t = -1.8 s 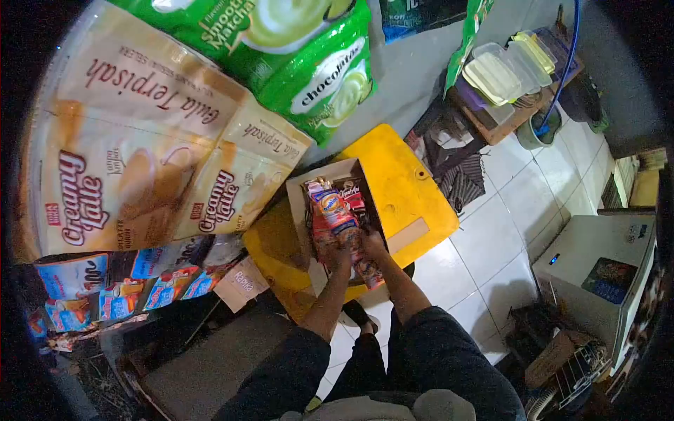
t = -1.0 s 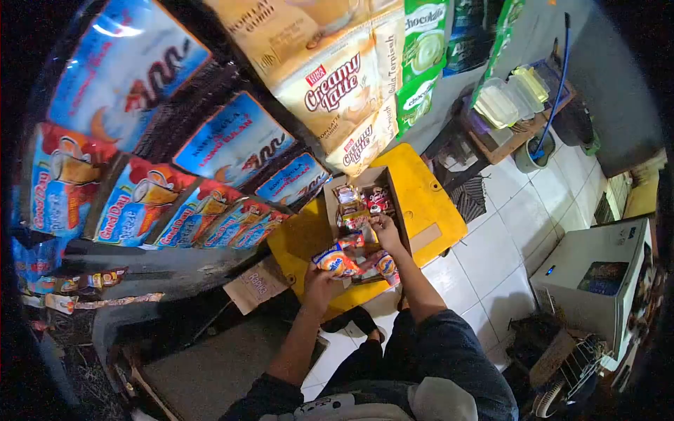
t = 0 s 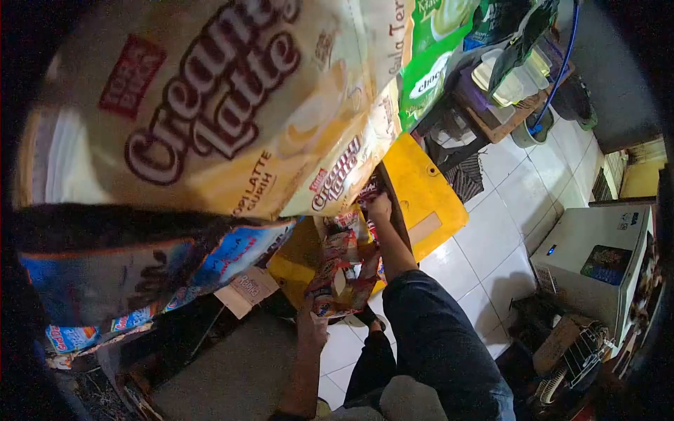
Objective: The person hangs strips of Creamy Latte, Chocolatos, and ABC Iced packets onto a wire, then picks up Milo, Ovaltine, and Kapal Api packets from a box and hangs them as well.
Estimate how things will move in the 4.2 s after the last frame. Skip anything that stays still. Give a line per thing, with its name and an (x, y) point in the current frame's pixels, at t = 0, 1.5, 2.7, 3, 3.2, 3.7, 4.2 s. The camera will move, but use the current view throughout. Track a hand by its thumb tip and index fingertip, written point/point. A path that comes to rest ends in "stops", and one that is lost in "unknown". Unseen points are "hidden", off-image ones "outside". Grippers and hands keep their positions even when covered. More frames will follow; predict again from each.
orange Ovaltine sachet strip: (335, 282) outside hidden outside outside outside outside
long red and black Kapal Api sachet strip: (368, 193) outside outside outside outside outside outside
right hand: (367, 200)/(379, 194) outside unknown

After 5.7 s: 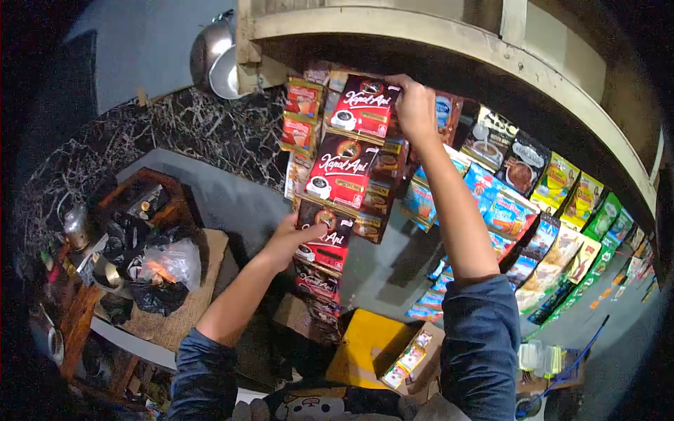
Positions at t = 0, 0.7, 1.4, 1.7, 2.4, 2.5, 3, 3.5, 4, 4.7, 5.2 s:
orange Ovaltine sachet strip: hidden (291, 263) (308, 270) (315, 272) (294, 253) (301, 237) (295, 234) (274, 299) (270, 307) (257, 282) (259, 315)
long red and black Kapal Api sachet strip: (337, 189) (273, 193) (316, 195) (309, 197) (332, 192) (336, 189) (321, 168) (321, 178) (321, 186) (322, 202) (329, 173)
left hand: (323, 221)/(326, 217) (296, 76)/(302, 89) (296, 151)/(308, 150) (310, 126)/(319, 129) (315, 167)/(313, 172) (305, 170)/(306, 176) (290, 184)/(295, 190) (274, 260)/(281, 261) (257, 273)/(264, 273) (249, 271)/(256, 271) (250, 284)/(256, 284)
right hand: (405, 93)/(391, 78) (342, 123)/(347, 92) (379, 106)/(383, 95) (359, 109)/(356, 89) (354, 112)/(364, 111) (351, 112)/(359, 107) (341, 113)/(356, 93) (344, 138)/(358, 143) (316, 209)/(327, 207) (365, 83)/(368, 90) (361, 118)/(376, 125)

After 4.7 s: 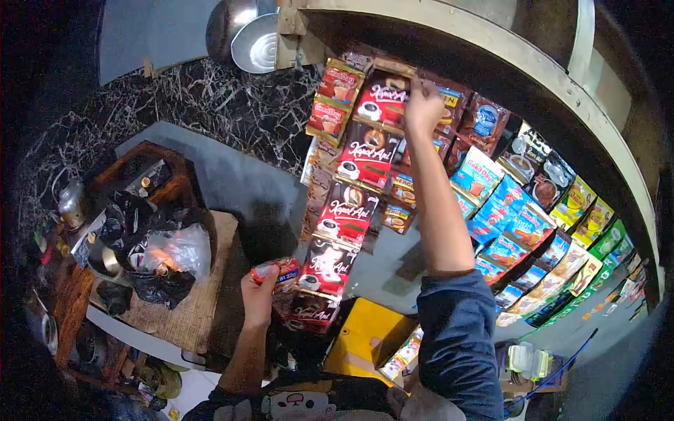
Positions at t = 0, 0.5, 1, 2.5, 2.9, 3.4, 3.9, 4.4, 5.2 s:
orange Ovaltine sachet strip: (282, 279) (282, 310) (286, 322) (382, 224) (332, 162) (374, 202) (415, 202) (379, 184) (353, 189)
long red and black Kapal Api sachet strip: (353, 195) (362, 164) (344, 165) (330, 185) stops
left hand: (274, 267)/(280, 266) (275, 281)/(281, 280) (267, 299)/(273, 296) (373, 258)/(382, 251) (359, 107)/(374, 97) (447, 87)/(449, 92) (435, 127)/(429, 112) (393, 105)/(392, 86) (402, 114)/(411, 101)
right hand: (414, 77)/(414, 84) (406, 113)/(419, 122) (386, 111)/(391, 120) (465, 120)/(464, 111) (463, 136)/(471, 133) (449, 140)/(448, 136) (480, 123)/(472, 125) (460, 122)/(474, 121) (395, 183)/(404, 181)

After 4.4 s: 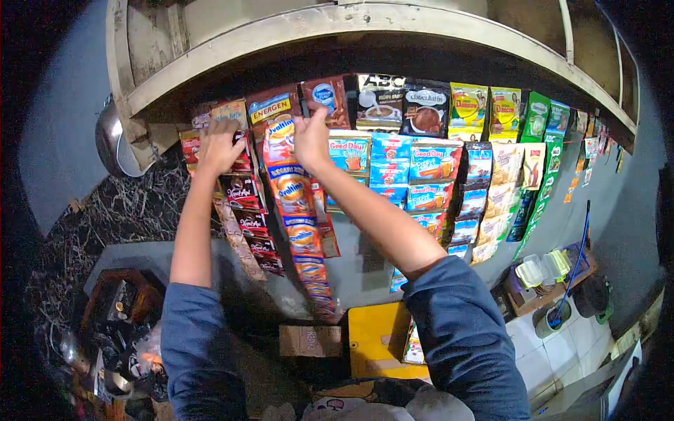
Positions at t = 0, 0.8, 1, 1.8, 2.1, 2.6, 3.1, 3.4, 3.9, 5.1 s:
orange Ovaltine sachet strip: (294, 205) (276, 221) (280, 226) (276, 216) (271, 212) (327, 272) stops
left hand: (242, 141)/(234, 125) (249, 145)/(250, 129) (238, 124)/(247, 125) (258, 144)/(250, 129) (259, 175)/(241, 149) (378, 347)/(369, 332) (409, 361)/(412, 347) (409, 370)/(412, 359) (413, 358)/(413, 350) (417, 359)/(408, 356)
right hand: (297, 118)/(312, 108) (277, 204)/(284, 197) (259, 160)/(267, 153) (280, 152)/(294, 152) (270, 169)/(279, 158) (397, 344)/(400, 332) (450, 363)/(454, 359) (451, 376)/(451, 374) (445, 362)/(443, 361) (431, 352)/(432, 350)

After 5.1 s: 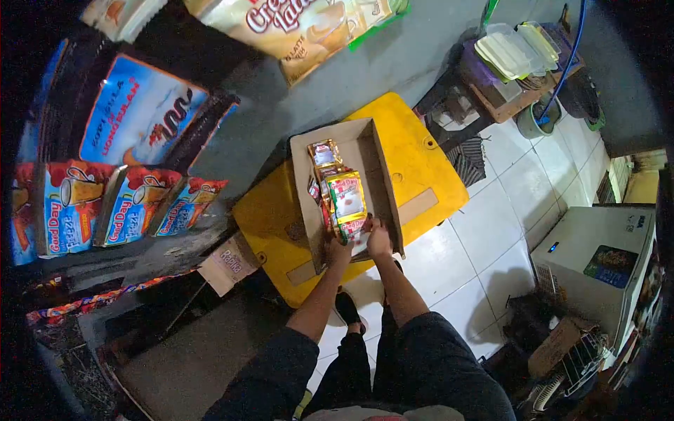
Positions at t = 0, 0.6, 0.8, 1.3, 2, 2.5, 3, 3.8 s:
yellow and white Good Day sachet strip: (344, 200) (334, 254) (330, 289) (270, 348) (229, 408) (154, 411) hidden hidden
short red Kapal Api sachet strip: (365, 224) (361, 228) (361, 238) (425, 342) outside hidden hidden hidden
left hand: (354, 243)/(341, 240) (324, 275)/(327, 265) (310, 309)/(319, 301) (252, 392)/(249, 346) outside/(212, 413) outside/(144, 412) unknown
right hand: (368, 229)/(370, 221) (360, 232)/(368, 225) (366, 240)/(370, 234) (440, 348)/(442, 313) unknown

